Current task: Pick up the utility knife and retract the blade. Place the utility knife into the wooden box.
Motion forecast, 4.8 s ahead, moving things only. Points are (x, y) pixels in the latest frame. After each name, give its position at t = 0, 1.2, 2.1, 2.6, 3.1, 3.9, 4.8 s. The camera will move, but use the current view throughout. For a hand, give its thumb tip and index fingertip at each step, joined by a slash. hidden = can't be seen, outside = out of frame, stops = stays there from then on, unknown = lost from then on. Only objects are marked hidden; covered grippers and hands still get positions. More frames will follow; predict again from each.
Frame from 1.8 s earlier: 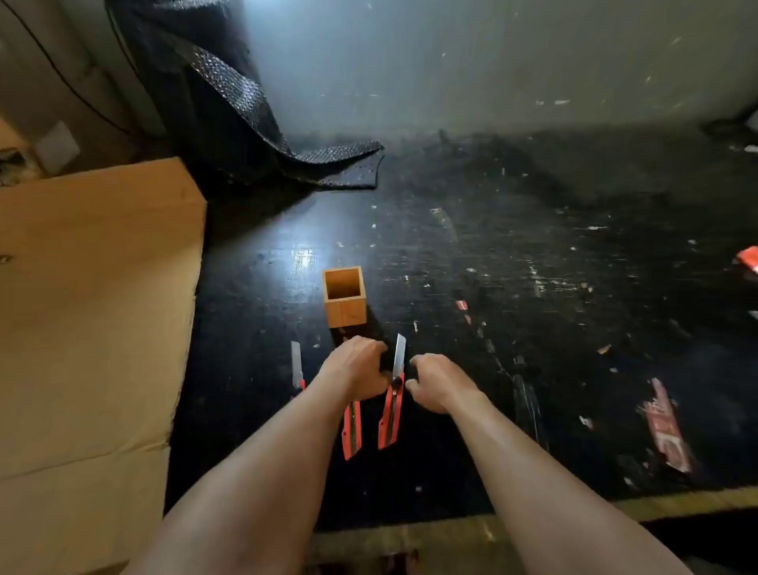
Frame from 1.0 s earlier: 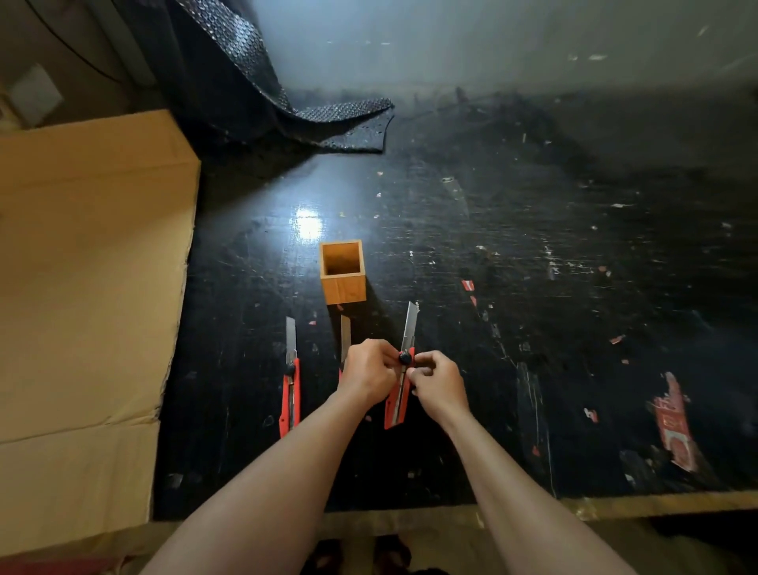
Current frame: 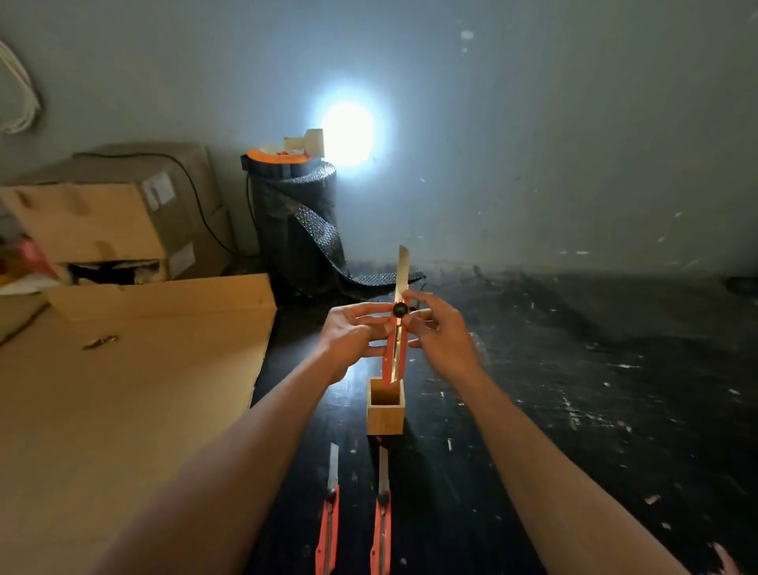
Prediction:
red utility knife: (398, 328) (399, 296) (400, 281) (400, 282) (398, 308) (388, 367) (394, 382)
left hand: (393, 330)/(398, 313) (391, 288)/(395, 271) (392, 274)/(393, 253) (392, 275)/(390, 255) (391, 304)/(394, 285) (386, 399)/(378, 372) (377, 442)/(376, 427)
right hand: (405, 313)/(402, 294) (401, 307)/(398, 298) (395, 308)/(399, 297) (397, 309)/(404, 302) (395, 307)/(411, 294) (393, 366)/(390, 365) (405, 431)/(407, 419)

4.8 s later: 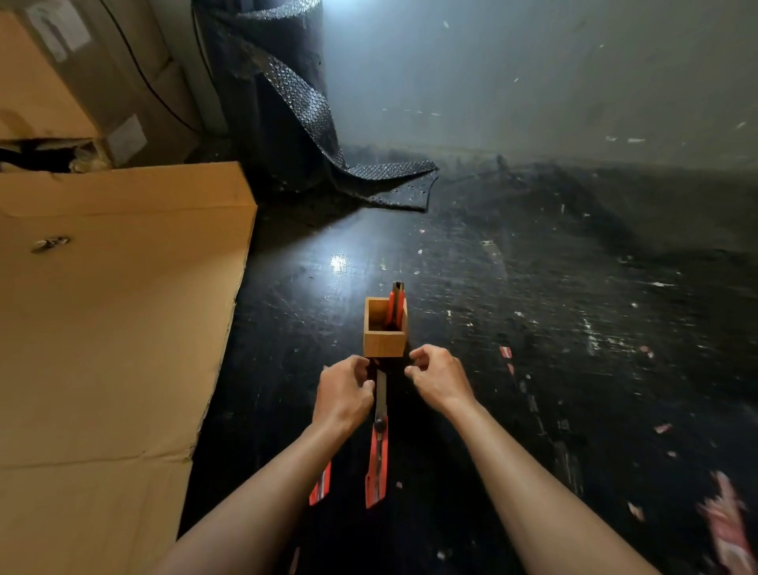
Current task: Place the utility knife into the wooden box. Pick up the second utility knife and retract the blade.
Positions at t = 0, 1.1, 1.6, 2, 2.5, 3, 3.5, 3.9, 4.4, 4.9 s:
red utility knife: (378, 446) (391, 402) (404, 285) (407, 260) (411, 239) (415, 217) (419, 207) (422, 207) (420, 205) (416, 237)
left hand: (375, 379)/(373, 361) (384, 405)/(386, 381) (396, 285)/(402, 254) (394, 260)/(398, 232) (397, 235)/(404, 207) (403, 213)/(408, 181) (403, 202)/(410, 167) (405, 205)/(412, 170) (407, 204)/(414, 167) (405, 241)/(412, 209)
right hand: (407, 366)/(410, 352) (399, 404)/(400, 389) (412, 249)/(416, 221) (415, 226)/(403, 212) (417, 249)/(405, 234) (418, 255)/(412, 243) (413, 252)/(412, 229) (416, 253)/(415, 231) (415, 247)/(415, 229) (413, 237)/(428, 224)

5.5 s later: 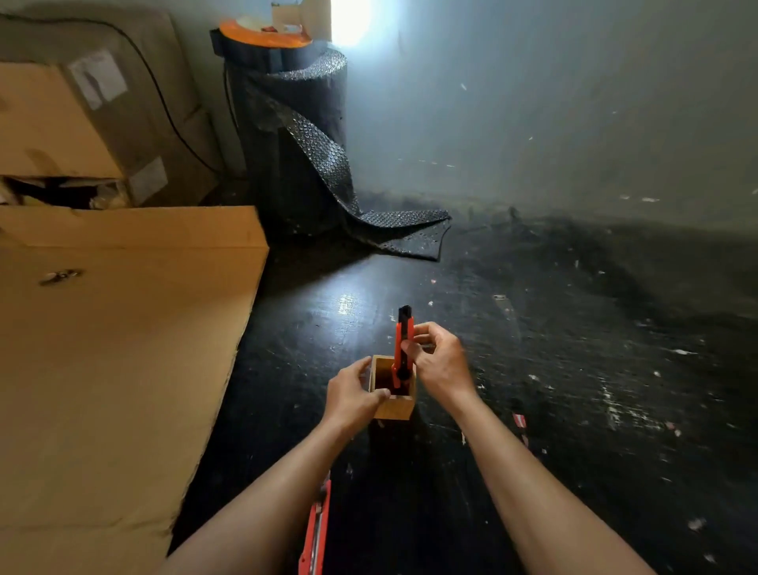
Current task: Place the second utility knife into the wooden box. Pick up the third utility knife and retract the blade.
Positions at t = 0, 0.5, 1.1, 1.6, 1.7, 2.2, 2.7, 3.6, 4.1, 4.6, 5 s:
red utility knife: (403, 349) (391, 373) (403, 369) stops
red utility knife: (317, 519) (317, 519) (317, 519) (303, 547) (303, 555) (328, 503) (414, 430) (445, 386) (461, 366) (469, 367) (466, 372)
left hand: (392, 392)/(375, 356) (383, 398)/(381, 359) (335, 440)/(333, 427) (315, 539)/(320, 522) (313, 545)/(319, 523) (343, 462)/(351, 431) (392, 379)/(407, 338) (418, 323)/(432, 286) (427, 302)/(437, 262) (429, 301)/(437, 262) (427, 313)/(433, 275)
right hand: (405, 339)/(406, 336) (394, 356)/(389, 359) (376, 424)/(373, 417) (314, 549)/(311, 533) (317, 551)/(316, 535) (346, 465)/(356, 445) (426, 331)/(423, 299) (422, 364)/(419, 335) (429, 345)/(436, 325) (424, 339)/(443, 319) (421, 350)/(445, 347)

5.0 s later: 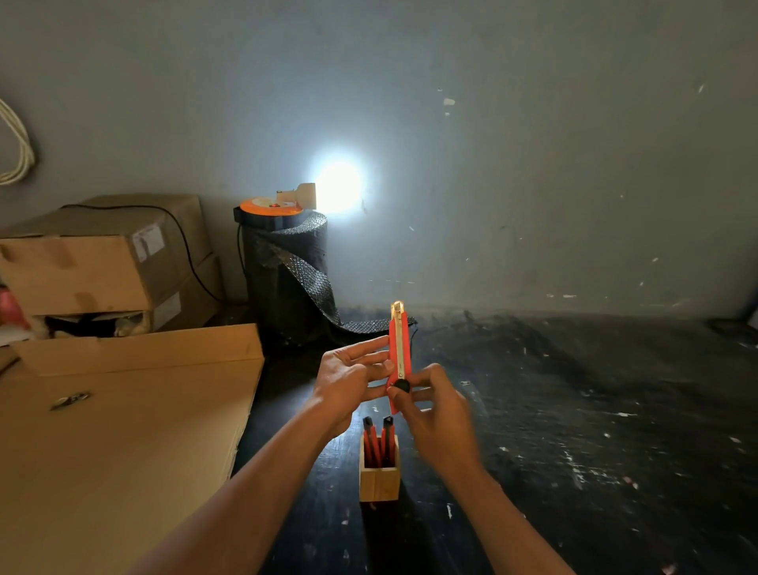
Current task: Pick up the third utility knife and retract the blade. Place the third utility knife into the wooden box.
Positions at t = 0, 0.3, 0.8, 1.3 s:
red utility knife: (399, 356) (394, 368) (392, 398) (381, 440)
left hand: (393, 367)/(394, 342) (387, 383)/(391, 358) (376, 432)/(360, 410) (373, 467)/(363, 440)
right hand: (391, 390)/(406, 385) (397, 374)/(406, 366) (395, 393)/(396, 391) (390, 438)/(388, 438)

